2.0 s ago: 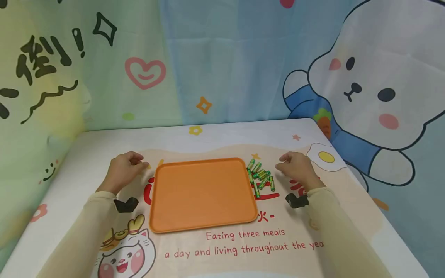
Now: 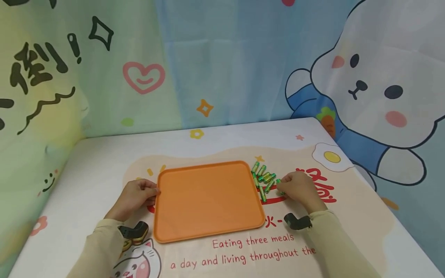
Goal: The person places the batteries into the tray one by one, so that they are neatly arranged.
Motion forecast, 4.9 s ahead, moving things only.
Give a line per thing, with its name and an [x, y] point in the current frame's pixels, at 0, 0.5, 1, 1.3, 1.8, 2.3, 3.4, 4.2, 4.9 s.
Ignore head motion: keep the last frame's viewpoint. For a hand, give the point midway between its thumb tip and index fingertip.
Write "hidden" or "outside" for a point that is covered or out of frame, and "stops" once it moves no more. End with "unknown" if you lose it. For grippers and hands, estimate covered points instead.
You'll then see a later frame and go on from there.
green and gold battery: [280, 186] [271, 180] [244, 183] [232, 186] [220, 190] [204, 190] [178, 191] [171, 195] [163, 195]
right hand: [283, 187] [276, 182] [254, 177] [243, 183] [230, 188] [214, 189] [187, 192] [177, 196] [171, 198]

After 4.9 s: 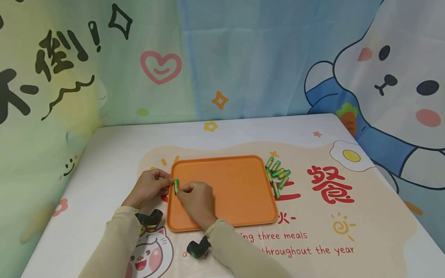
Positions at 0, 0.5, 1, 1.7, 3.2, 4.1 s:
green and gold battery: [283, 183] [283, 183] [283, 183] [283, 183] [282, 187] [267, 181]
right hand: [185, 190] [183, 192] [183, 192] [230, 179] [286, 184] [271, 178]

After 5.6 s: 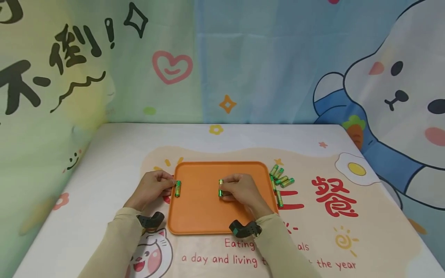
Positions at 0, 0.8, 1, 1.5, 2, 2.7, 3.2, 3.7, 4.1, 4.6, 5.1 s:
green and gold battery: [220, 188] [200, 187] [196, 186] [188, 185] [185, 186] stops
right hand: [225, 183] [205, 181] [201, 181] [192, 181] [190, 182] [188, 184] [188, 184] [193, 179] [220, 173] [263, 176] [283, 185]

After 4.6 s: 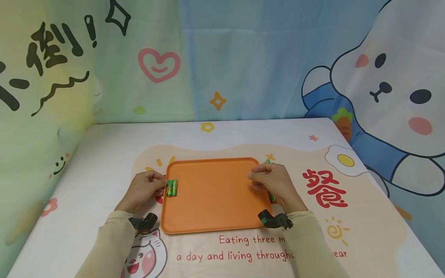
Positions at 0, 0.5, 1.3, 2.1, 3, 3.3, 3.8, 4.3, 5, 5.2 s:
green and gold battery: [273, 196] [273, 196] [272, 194] [271, 194] [228, 177] [219, 178] [206, 179] [199, 180] [190, 182] [187, 183]
right hand: [255, 172] [275, 180] [274, 191] [273, 191] [232, 173] [223, 174] [210, 174] [203, 174] [195, 176] [191, 178]

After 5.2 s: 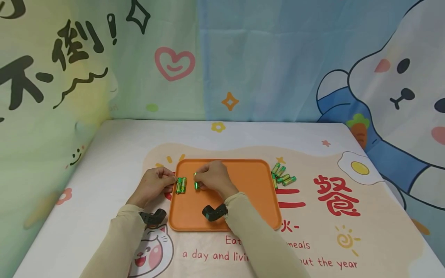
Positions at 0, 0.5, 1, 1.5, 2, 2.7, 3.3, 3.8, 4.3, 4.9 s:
green and gold battery: [196, 181] [190, 184] stops
right hand: [201, 176] [195, 179] [194, 179] [194, 179] [194, 177] [224, 169] [282, 168] [293, 176] [294, 181] [288, 182]

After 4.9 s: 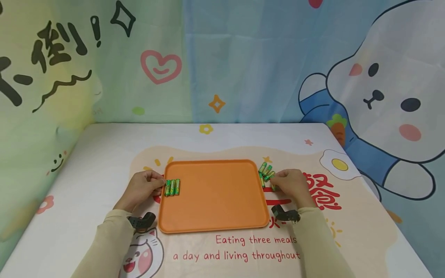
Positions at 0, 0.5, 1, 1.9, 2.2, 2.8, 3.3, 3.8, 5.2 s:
green and gold battery: [273, 183] [256, 179] [238, 177] [214, 178] [208, 180] [196, 182] [190, 184] [186, 185] [182, 186]
right hand: [275, 180] [260, 174] [243, 174] [220, 176] [214, 176] [201, 178] [195, 180] [191, 181] [188, 180]

